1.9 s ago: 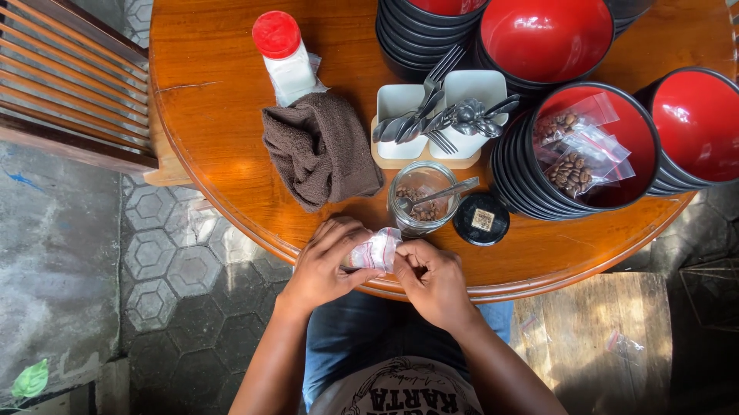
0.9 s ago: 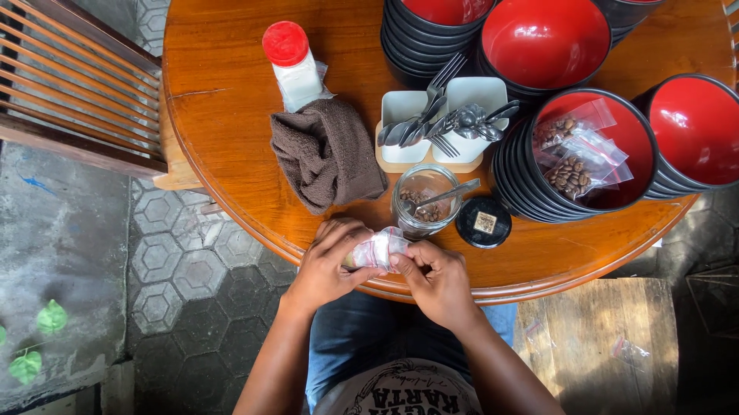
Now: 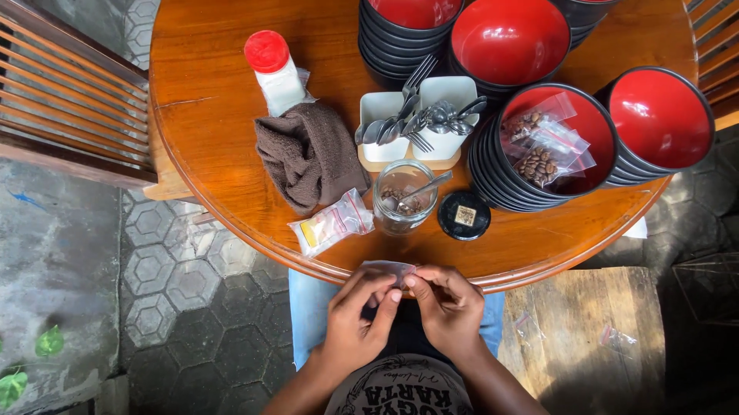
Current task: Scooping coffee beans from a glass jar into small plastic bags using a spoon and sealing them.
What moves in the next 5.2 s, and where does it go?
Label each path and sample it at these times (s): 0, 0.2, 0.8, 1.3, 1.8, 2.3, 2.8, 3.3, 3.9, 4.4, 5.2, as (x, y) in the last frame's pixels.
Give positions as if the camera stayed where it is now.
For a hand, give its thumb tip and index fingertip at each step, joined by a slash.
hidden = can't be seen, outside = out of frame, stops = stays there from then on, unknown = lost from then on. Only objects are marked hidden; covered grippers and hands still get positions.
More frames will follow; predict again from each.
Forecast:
small clear zip bag: (388, 274) (397, 272) (390, 273) (431, 291) (546, 351) hidden hidden hidden (469, 260) (389, 265) (413, 282)
small clear zip bag: (617, 338) (617, 338) (617, 338) (617, 338) (617, 338) (618, 348) (606, 343) (589, 335) (499, 267) (462, 189) (438, 198)
small clear zip bag: (525, 326) (525, 326) (525, 326) (525, 326) (525, 326) (544, 333) (521, 331) (547, 315) hidden hidden hidden
left hand: (396, 294)/(398, 284) (412, 294)/(414, 286) (403, 294)/(403, 294) (424, 301)/(422, 304) (557, 360)/(560, 336) (532, 339)/(543, 332) (514, 327)/(520, 329) (549, 317)/(547, 318) (495, 263)/(487, 258) (414, 280)/(392, 245) (423, 289)/(425, 258)
right hand: (410, 282)/(415, 275) (421, 292)/(423, 281) (415, 298)/(419, 288) (446, 296)/(450, 293) (568, 344)/(565, 340) (610, 350)/(632, 348) (597, 348)/(611, 339) (597, 334)/(579, 334) (522, 270)/(521, 259) (473, 210)/(474, 198) (429, 285)/(429, 261)

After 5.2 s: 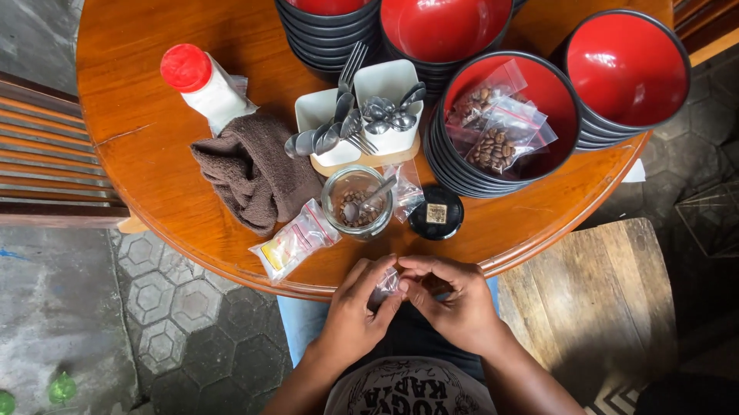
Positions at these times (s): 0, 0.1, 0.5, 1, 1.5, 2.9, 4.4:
small clear zip bag: (386, 286) (392, 288) (394, 285) (362, 277) (332, 246) (324, 262) (325, 240)
left hand: (398, 290)/(395, 258) (398, 294)/(398, 262) (416, 300)/(401, 259) (388, 289)/(363, 244) (330, 298)/(317, 279) (356, 276)/(318, 228) (348, 245)/(333, 226)
right hand: (401, 287)/(398, 262) (403, 292)/(399, 265) (405, 293)/(413, 263) (387, 281)/(385, 250) (345, 281)/(357, 268) (402, 227)/(416, 217) (382, 201)/(383, 189)

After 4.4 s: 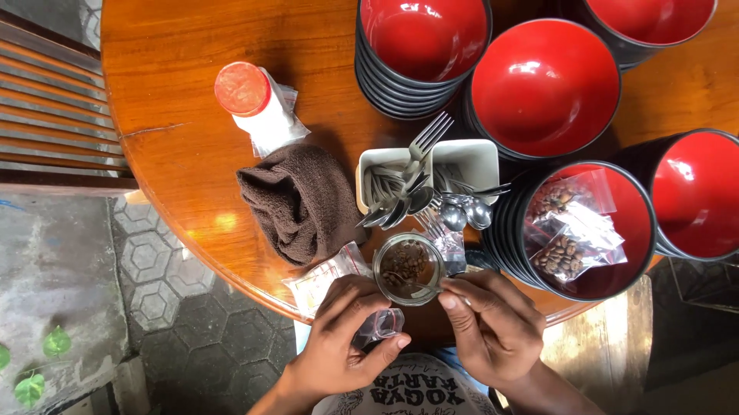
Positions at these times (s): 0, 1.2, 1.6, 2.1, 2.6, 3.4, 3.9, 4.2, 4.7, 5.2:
small clear zip bag: (382, 324) (371, 311) (367, 317) (360, 325) (367, 309) (365, 308) (366, 305) (368, 302) (371, 323) (382, 318)
long metal spoon: (436, 288) (497, 298) (444, 336) (432, 366) (418, 270) (462, 296) (485, 303) (438, 332) (426, 286) (427, 299)
left hand: (405, 336)/(391, 310) (398, 322)/(374, 286) (401, 330)/(371, 292) (381, 335)/(365, 304) (390, 322)/(369, 280) (391, 323)/(363, 275) (391, 317)/(363, 269) (391, 317)/(364, 269) (392, 338)/(381, 301) (406, 335)/(393, 306)
right hand: (446, 297)/(449, 286) (569, 298)/(559, 311) (487, 367)/(490, 360) (476, 410)/(474, 399) (426, 299)/(430, 286) (509, 298)/(504, 297) (560, 302)/(548, 312) (497, 365)/(493, 355) (429, 298)/(435, 287) (437, 312)/(433, 296)

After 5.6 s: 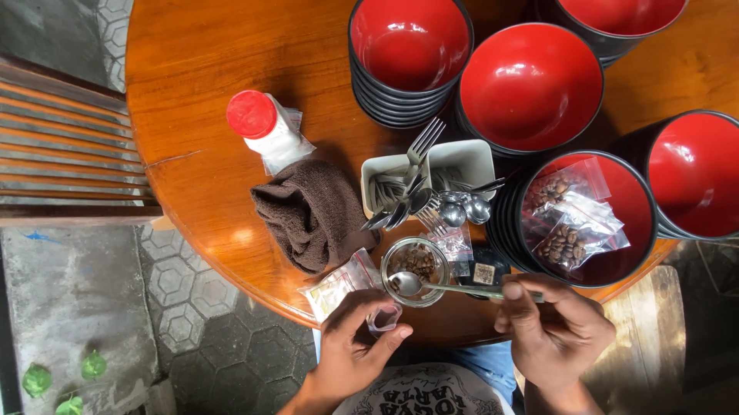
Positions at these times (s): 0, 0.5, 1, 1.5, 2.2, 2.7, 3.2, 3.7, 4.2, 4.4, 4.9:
small clear zip bag: (382, 318) (381, 315) (372, 306) (390, 326) (390, 319) (381, 308) (363, 295) (374, 293) (363, 300) (380, 322) (398, 321)
long metal spoon: (464, 289) (497, 303) (465, 297) (421, 271) (431, 271) (454, 274) (495, 276) (478, 299) (475, 289) (447, 284) (439, 275)
left hand: (406, 327)/(394, 306) (408, 319)/(386, 292) (399, 315)/(374, 290) (416, 339)/(400, 316) (415, 329)/(405, 308) (404, 323)/(392, 295) (390, 310)/(372, 269) (402, 306)/(378, 273) (388, 315)/(369, 283) (402, 340)/(391, 306) (418, 340)/(407, 304)
right hand: (509, 286)/(506, 282) (566, 303)/(558, 304) (492, 348)/(495, 339) (426, 309)/(417, 294) (435, 299)/(430, 288) (503, 274)/(499, 267) (555, 283)/(550, 283) (536, 311)/(536, 306) (499, 321)/(501, 303) (455, 296)/(451, 285) (454, 276)/(454, 275)

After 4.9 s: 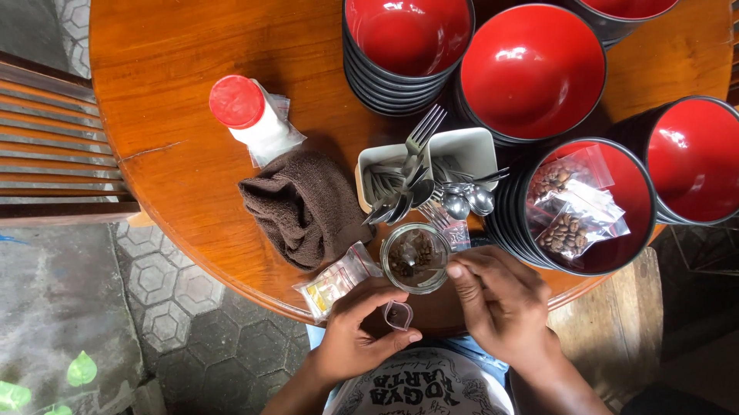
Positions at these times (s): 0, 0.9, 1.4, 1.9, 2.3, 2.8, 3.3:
small clear zip bag: (397, 315) (366, 299) (375, 298) (343, 295) (380, 335) (483, 369) (605, 210)
long metal spoon: (436, 266) (501, 270) (468, 313) (440, 262) (424, 244) stops
left hand: (418, 333)/(406, 297) (396, 307)/(378, 268) (402, 306)/(376, 266) (322, 293)/(358, 262) (366, 346)/(399, 314) (475, 372)/(494, 342) (513, 346)/(524, 329)
right hand: (456, 268)/(454, 267) (568, 268)/(554, 271) (531, 338)/(529, 325) (466, 283)/(481, 278) (451, 359)/(471, 326) (509, 382)/(496, 364) (642, 234)/(647, 220)

